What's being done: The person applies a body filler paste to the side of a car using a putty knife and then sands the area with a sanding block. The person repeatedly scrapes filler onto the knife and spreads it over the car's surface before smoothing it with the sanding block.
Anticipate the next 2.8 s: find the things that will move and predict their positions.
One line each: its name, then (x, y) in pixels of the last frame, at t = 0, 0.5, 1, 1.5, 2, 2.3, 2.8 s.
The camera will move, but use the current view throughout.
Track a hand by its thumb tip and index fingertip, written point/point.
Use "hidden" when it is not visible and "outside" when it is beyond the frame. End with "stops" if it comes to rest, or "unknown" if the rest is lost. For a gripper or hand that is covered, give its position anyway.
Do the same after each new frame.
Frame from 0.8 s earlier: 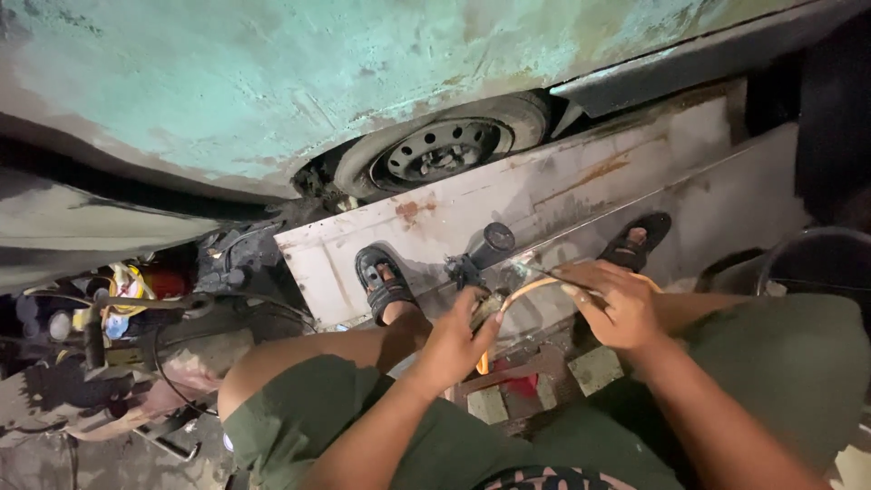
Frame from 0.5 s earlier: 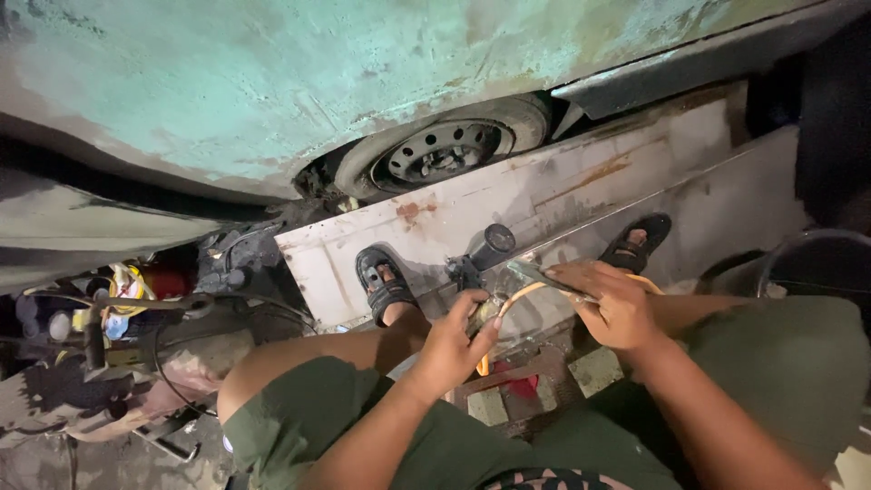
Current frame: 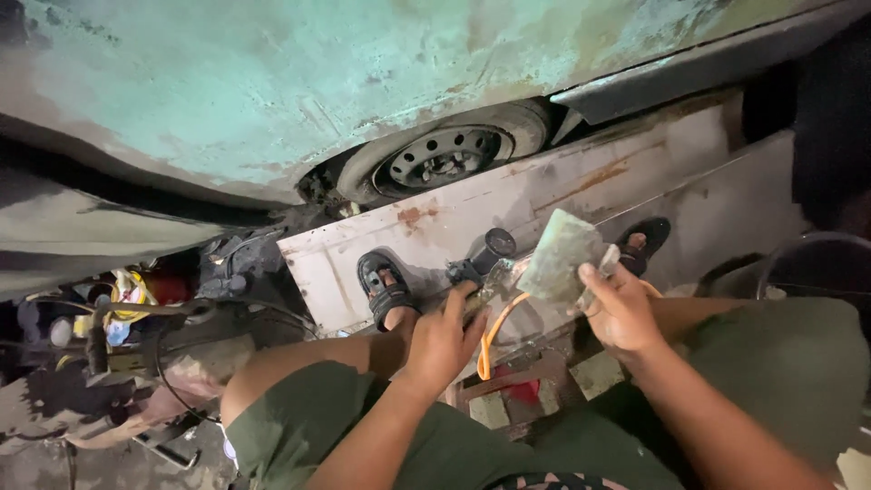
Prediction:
wide green-stained metal scraper: (563, 259) (553, 263) (553, 264) (554, 269) (549, 277) (562, 257) (552, 258)
narrow putty knife: (486, 293) (497, 300) (493, 299) (483, 304) (491, 305) (483, 293) (514, 318)
left hand: (486, 314)/(474, 285) (497, 323)/(488, 298) (491, 325)/(490, 305) (491, 324)/(476, 302) (492, 329)/(482, 303) (480, 316)/(469, 290) (505, 336)/(496, 328)
right hand: (584, 264)/(579, 263) (577, 277)/(577, 284) (571, 273)/(577, 294) (568, 283)/(573, 296) (569, 283)/(559, 279) (572, 259)/(577, 279) (575, 267)/(574, 275)

